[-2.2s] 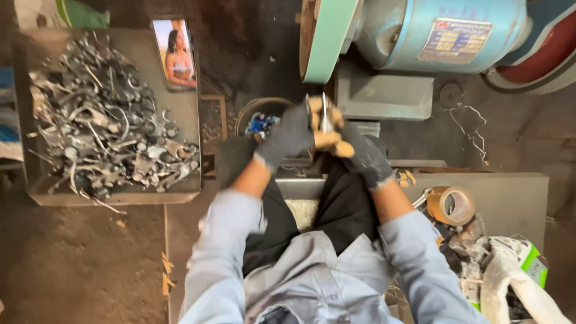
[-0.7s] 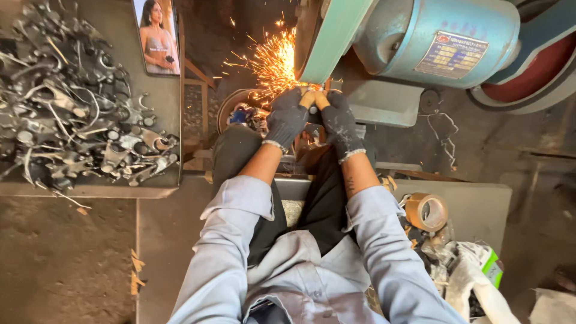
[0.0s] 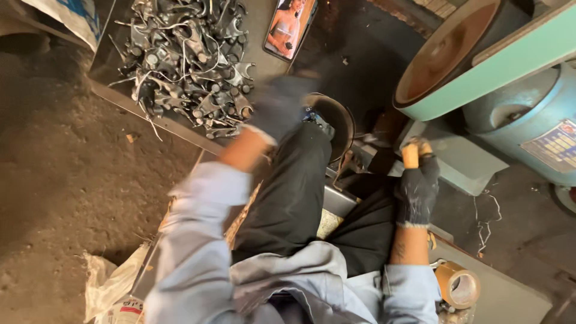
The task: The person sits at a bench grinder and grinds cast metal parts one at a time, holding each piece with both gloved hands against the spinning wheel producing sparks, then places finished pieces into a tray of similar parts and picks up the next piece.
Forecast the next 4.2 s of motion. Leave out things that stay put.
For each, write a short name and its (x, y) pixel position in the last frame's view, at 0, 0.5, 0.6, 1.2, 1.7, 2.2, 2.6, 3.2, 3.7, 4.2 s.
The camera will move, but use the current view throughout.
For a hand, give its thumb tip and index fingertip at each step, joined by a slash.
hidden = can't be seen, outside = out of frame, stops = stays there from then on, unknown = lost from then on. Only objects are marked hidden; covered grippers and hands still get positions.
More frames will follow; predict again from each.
cast metal shift fork: hidden (253, 91) (310, 118) (383, 139) (396, 128) (399, 128) (398, 121) (400, 152) (389, 127) (391, 127)
left hand: (309, 94)/(313, 81) (254, 103)/(252, 89) (307, 129)/(302, 106) (380, 149)/(379, 139) (384, 136)/(388, 135) (397, 129)/(392, 129) (399, 131)/(402, 124) (384, 160)/(384, 150) (382, 133)/(382, 128) (389, 133)/(385, 127)
right hand: (406, 148)/(409, 140) (326, 178)/(335, 162) (334, 164)/(339, 147) (391, 147)/(378, 143) (405, 139)/(394, 132) (406, 133)/(400, 129) (405, 130)/(399, 127) (401, 153)/(419, 141) (393, 128)/(388, 129) (403, 127)/(391, 119)

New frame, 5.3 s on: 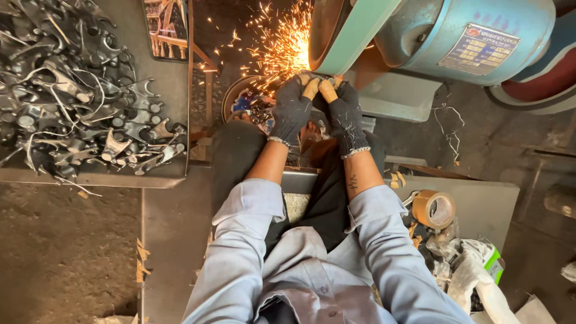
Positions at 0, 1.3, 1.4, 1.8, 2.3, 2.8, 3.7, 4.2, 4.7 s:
cast metal shift fork: (320, 78) (328, 103) (321, 92) (322, 100) (326, 114) (330, 100) (327, 114) (319, 80) (337, 74)
left hand: (315, 82)/(315, 80) (331, 128)/(333, 102) (320, 83)/(331, 91) (320, 96)/(329, 98) (324, 131)/(327, 99) (334, 124)/(339, 109) (328, 138)/(334, 103) (317, 81)/(314, 77) (347, 84)/(349, 77)
right hand: (326, 82)/(322, 80) (327, 124)/(326, 98) (313, 108)/(317, 92) (316, 113)/(317, 93) (319, 132)/(325, 107) (323, 124)/(319, 108) (330, 113)/(320, 111) (321, 79)/(321, 84) (353, 64)/(342, 66)

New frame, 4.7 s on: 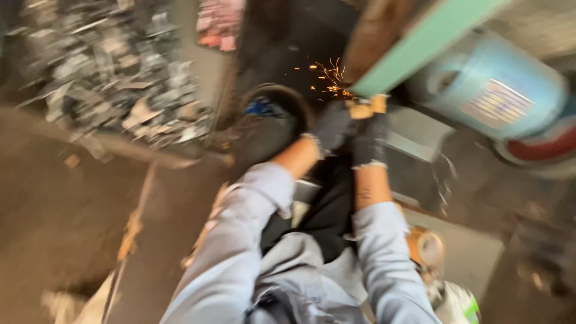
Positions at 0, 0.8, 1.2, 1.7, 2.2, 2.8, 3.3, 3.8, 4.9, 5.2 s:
cast metal shift fork: hidden (296, 128) (327, 150) (341, 100) (352, 104) (351, 102) (351, 128) (341, 101) stops
left hand: (371, 110)/(374, 105) (283, 138)/(279, 130) (320, 150)/(319, 156) (337, 116)/(334, 102) (349, 105)/(346, 103) (349, 104)/(346, 104) (337, 140)/(336, 128) (331, 113)/(328, 108) (335, 112)/(340, 105) (339, 104)/(341, 99)
right hand: (376, 95)/(366, 95) (316, 132)/(306, 123) (340, 151)/(344, 132) (349, 96)/(337, 96) (361, 102)/(352, 104) (358, 108)/(351, 105) (345, 128)/(363, 112) (341, 104)/(335, 105) (345, 102)/(339, 106) (350, 103)/(344, 103)

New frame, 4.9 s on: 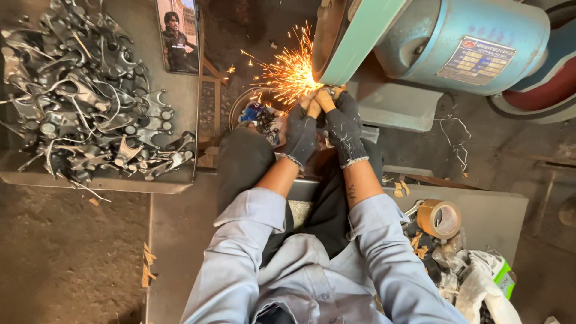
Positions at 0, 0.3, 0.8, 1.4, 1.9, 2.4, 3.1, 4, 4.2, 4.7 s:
cast metal shift fork: (324, 91) (323, 89) (337, 91) (324, 117) (321, 96) (328, 110) (331, 130) (320, 93) (327, 97) (327, 110)
left hand: (316, 104)/(320, 95) (318, 95)/(319, 89) (334, 100)/(332, 93) (322, 145)/(316, 122) (326, 109)/(332, 97) (329, 127)/(334, 103) (335, 161)/(334, 121) (320, 107)/(330, 101) (329, 101)/(337, 98) (327, 120)/(326, 107)
right hand: (322, 93)/(318, 97) (328, 92)/(323, 93) (344, 95)/(340, 96) (322, 130)/(334, 112) (316, 102)/(312, 94) (315, 107)/(315, 91) (330, 150)/(325, 141) (320, 106)/(319, 95) (327, 104)/(318, 97) (333, 111)/(324, 110)

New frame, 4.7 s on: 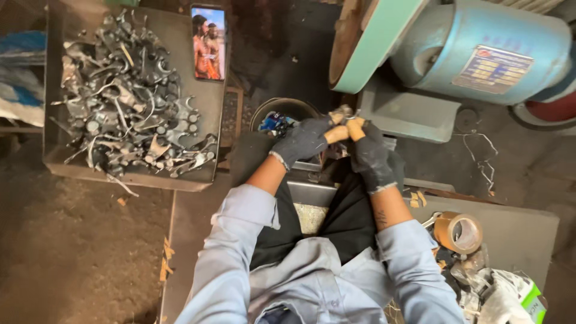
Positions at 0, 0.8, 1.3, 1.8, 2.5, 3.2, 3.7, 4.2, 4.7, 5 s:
cast metal shift fork: (345, 118) (360, 95) hidden hidden hidden hidden hidden hidden hidden hidden
cast metal shift fork: hidden hidden hidden (313, 128) (326, 101) (351, 101) (360, 98) (353, 111) (346, 100) (343, 99)
left hand: (344, 128)/(344, 115) (363, 108)/(366, 112) (209, 112)/(207, 109) (317, 134)/(311, 121) (333, 110)/(332, 102) (351, 102)/(348, 102) (361, 100)/(361, 99) (344, 123)/(344, 115) (342, 110)/(340, 103) (337, 110)/(329, 101)
right hand: (350, 119)/(342, 118) (372, 94)/(360, 97) (332, 143)/(332, 136) (330, 130)/(327, 117) (337, 100)/(326, 103) (359, 107)/(352, 108) (369, 99)/(362, 99) (351, 115)/(354, 105) (346, 104)/(346, 107) (350, 97)/(339, 90)

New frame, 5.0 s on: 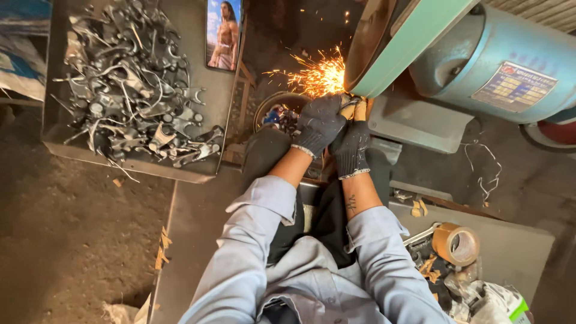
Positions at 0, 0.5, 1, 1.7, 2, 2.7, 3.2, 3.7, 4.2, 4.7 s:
cast metal shift fork: (354, 101) (353, 102) (359, 100) (369, 109) (354, 126) (354, 111) (358, 131) (359, 147) (352, 104) (355, 117)
left hand: (346, 112)/(339, 102) (347, 111)/(354, 108) (354, 102)/(355, 98) (364, 121)/(358, 111) (348, 149)/(346, 133) (356, 119)/(365, 112) (354, 161)/(357, 126) (359, 170)/(361, 134) (352, 121)/(358, 113) (355, 134)/(354, 118)
right hand: (362, 101)/(351, 92) (353, 103)/(349, 104) (360, 101)/(354, 103) (365, 124)/(362, 113) (346, 139)/(355, 129) (348, 126)/(349, 112) (349, 148)/(356, 121) (361, 156)/(350, 140) (340, 128)/(342, 115) (362, 122)/(352, 118)

